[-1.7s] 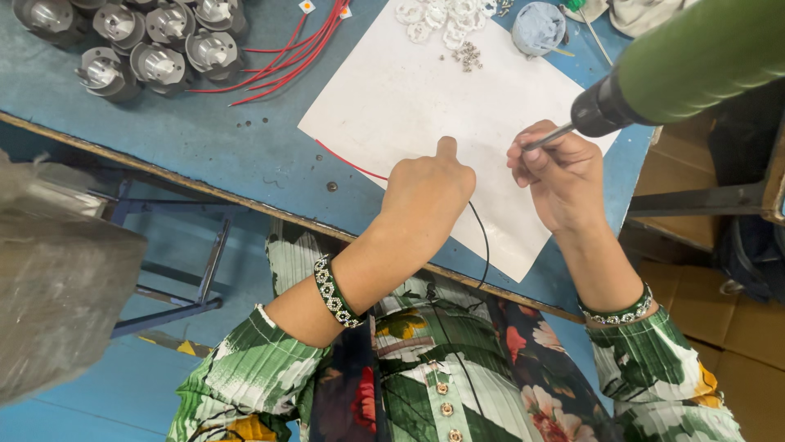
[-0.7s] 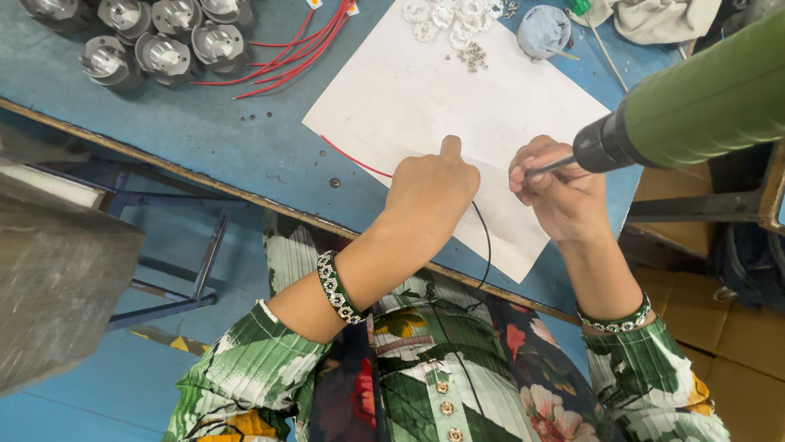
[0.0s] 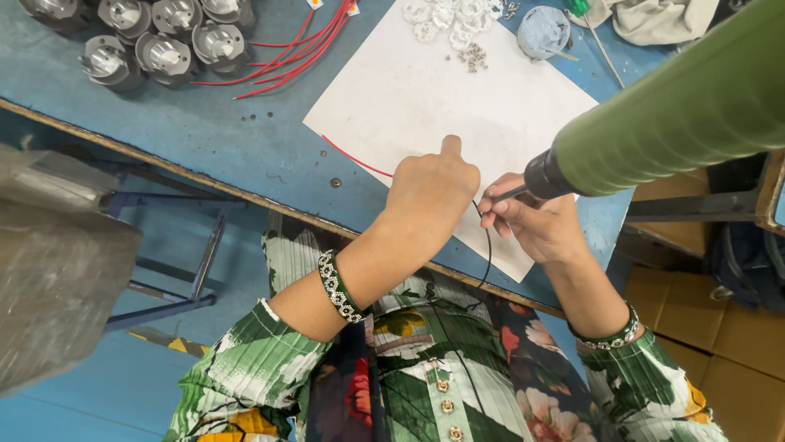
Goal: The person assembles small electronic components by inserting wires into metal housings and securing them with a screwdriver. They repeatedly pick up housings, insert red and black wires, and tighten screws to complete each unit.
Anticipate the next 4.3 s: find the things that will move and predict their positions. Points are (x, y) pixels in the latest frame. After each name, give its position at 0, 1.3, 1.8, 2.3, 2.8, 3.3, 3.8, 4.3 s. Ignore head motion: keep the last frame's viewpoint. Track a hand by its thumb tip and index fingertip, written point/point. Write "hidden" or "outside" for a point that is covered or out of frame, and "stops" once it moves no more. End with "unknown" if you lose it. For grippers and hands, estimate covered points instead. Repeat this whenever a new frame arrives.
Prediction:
green electric screwdriver: (662, 125) (660, 109) (648, 67) (665, 154) (616, 184) (618, 168) (606, 123) (577, 142)
left hand: (448, 190)/(450, 189) (444, 191)/(447, 187) (442, 190)/(448, 188) (441, 189)/(451, 186) (449, 181)/(456, 177) (449, 180)/(456, 176) (457, 177)/(461, 173) (459, 175)/(464, 174)
right hand: (501, 206)/(497, 194) (496, 194)/(498, 168) (755, 155)/(733, 51) outside/(725, 125) outside/(682, 127) outside/(638, 121) (738, 150)/(597, 100) (724, 193)/(567, 112)

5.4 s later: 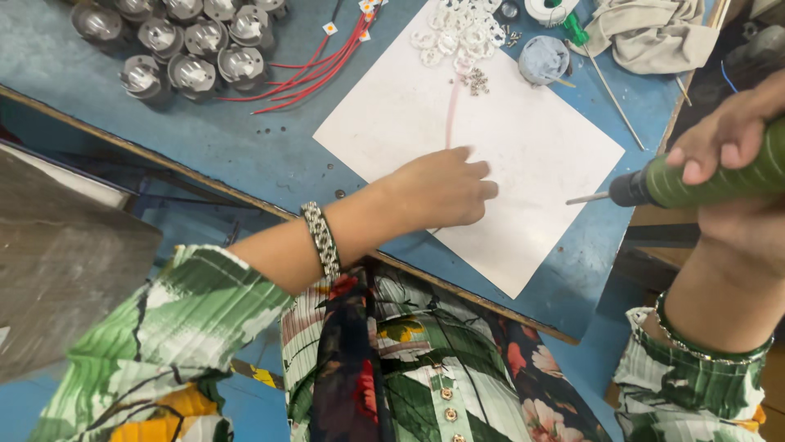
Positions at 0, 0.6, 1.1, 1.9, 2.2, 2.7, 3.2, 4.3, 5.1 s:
green electric screwdriver: (711, 172) (713, 192) (726, 212) (720, 217) (693, 193) (667, 197) (668, 198) (658, 178) (628, 165)
left hand: (459, 206)/(449, 212) (409, 197)/(416, 181) (466, 101)/(464, 94) (417, 128)/(423, 118) (442, 198)/(447, 163) (445, 203)/(444, 160) (446, 201)/(449, 157) (452, 249)/(456, 205) (436, 219)/(451, 205)
right hand: outside/(751, 139) (782, 175)/(754, 155) outside/(753, 195) outside/(768, 185) outside outside/(757, 165) outside/(767, 151) outside/(697, 137) outside/(631, 131)

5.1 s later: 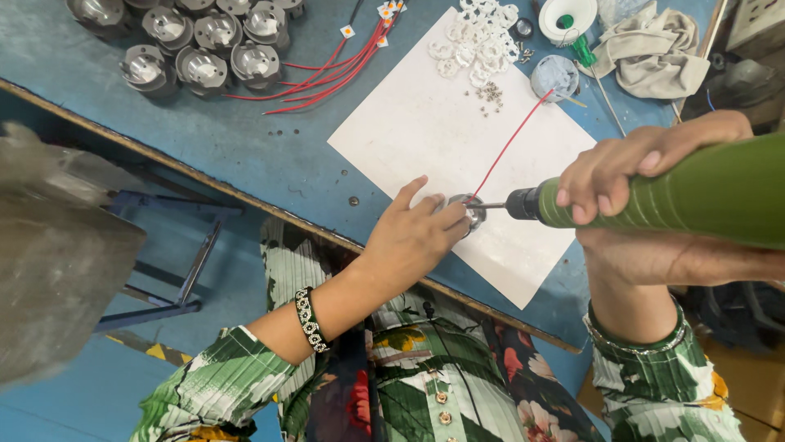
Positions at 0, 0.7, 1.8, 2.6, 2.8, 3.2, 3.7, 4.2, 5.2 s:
green electric screwdriver: (656, 199) (623, 208) (703, 245) (659, 229) (653, 222) (634, 231) (630, 244) (632, 238) (627, 47)
round metal LED housing with red and black wires: (466, 212) (475, 227) (481, 229) (481, 226) (480, 225) (481, 228) (483, 228) (480, 229) (468, 228)
left hand: (446, 232)/(461, 219) (459, 246)/(471, 240) (483, 258)/(482, 208) (483, 255)/(481, 205) (482, 252)/(481, 203) (483, 258)/(482, 207) (484, 257)/(484, 207) (482, 259)/(481, 210) (465, 240)/(477, 199)
right hand: outside/(659, 166) (752, 232)/(582, 205) outside/(754, 222) (782, 267)/(694, 208) (755, 255)/(696, 210) (718, 262)/(671, 235) (686, 247)/(679, 245) (702, 251)/(664, 237) (599, 223)/(593, 213)

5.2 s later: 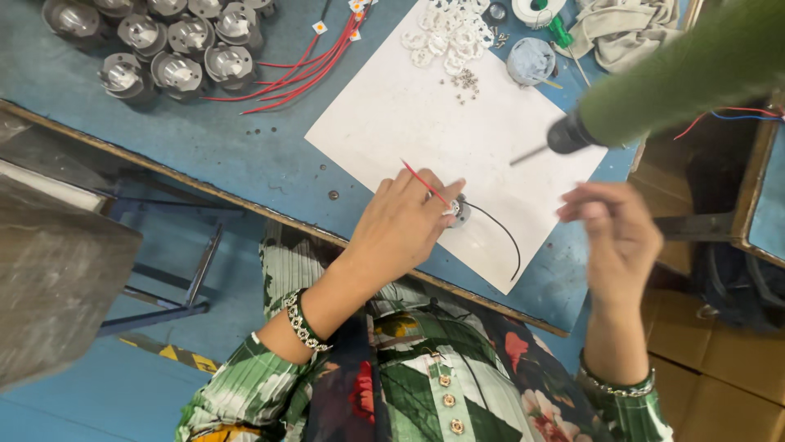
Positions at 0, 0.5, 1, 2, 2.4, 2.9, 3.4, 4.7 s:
round metal LED housing with red and black wires: (454, 210) (471, 230) (474, 251) (430, 208) (421, 203) (410, 188) (410, 190) (425, 189)
left hand: (453, 223)/(463, 181) (473, 262)/(467, 200) (474, 284)/(464, 218) (402, 223)/(393, 171) (438, 231)/(457, 158) (410, 221)/(406, 158) (413, 209)/(417, 170) (419, 206)/(407, 183)
right hand: (586, 200)/(582, 190) (484, 249)/(480, 204) (486, 258)/(478, 217) (492, 216)/(492, 202) (558, 224)/(552, 217) (421, 224)/(409, 198) (412, 241)/(398, 222) (453, 176)/(452, 163)

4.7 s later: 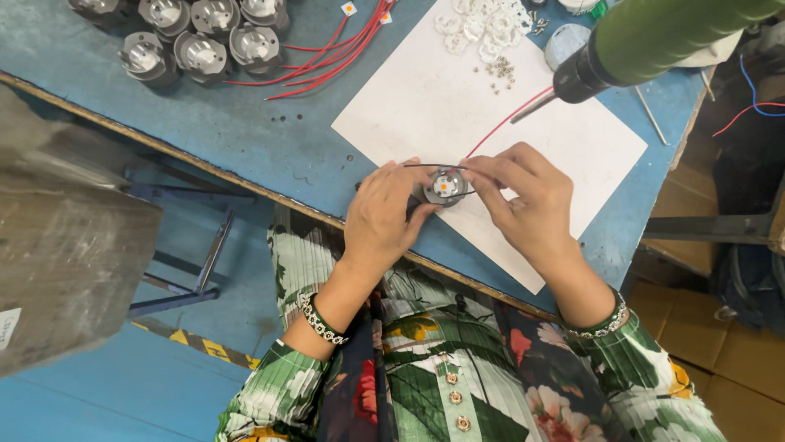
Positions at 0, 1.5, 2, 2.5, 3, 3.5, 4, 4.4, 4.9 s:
left hand: (436, 204)/(425, 180) (438, 200)/(425, 171) (437, 202)/(423, 174) (437, 205)/(425, 176) (438, 207)/(427, 177) (438, 206)/(425, 175) (437, 206)/(425, 177) (441, 218)/(425, 170) (403, 193)/(395, 189)
right hand: (474, 174)/(473, 161) (487, 172)/(485, 167) (485, 177)/(484, 171) (476, 177)/(477, 172) (469, 178)/(470, 171) (465, 182)/(465, 172) (465, 178)/(464, 171) (450, 190)/(448, 176) (439, 205)/(466, 133)

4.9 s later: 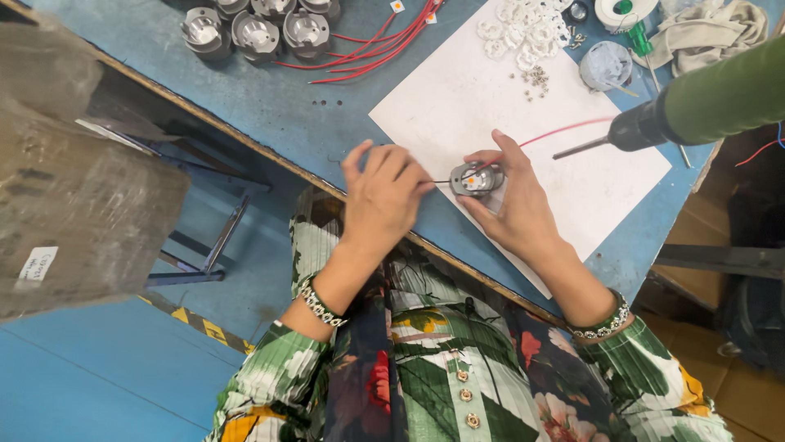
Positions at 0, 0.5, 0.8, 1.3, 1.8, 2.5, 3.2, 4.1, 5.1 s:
left hand: (430, 184)/(423, 180) (367, 174)/(361, 169) (444, 199)/(438, 172) (439, 185)/(434, 185) (428, 181)/(426, 181) (399, 207)/(415, 197) (444, 192)/(438, 188) (459, 210)/(449, 172) (455, 207)/(449, 172)
right hand: (461, 201)/(501, 133) (472, 198)/(485, 175) (474, 196)/(483, 173) (475, 195)/(480, 174) (473, 193)/(476, 179) (465, 195)/(473, 180) (463, 201)/(474, 187) (498, 152)/(492, 141) (505, 192)/(501, 180)

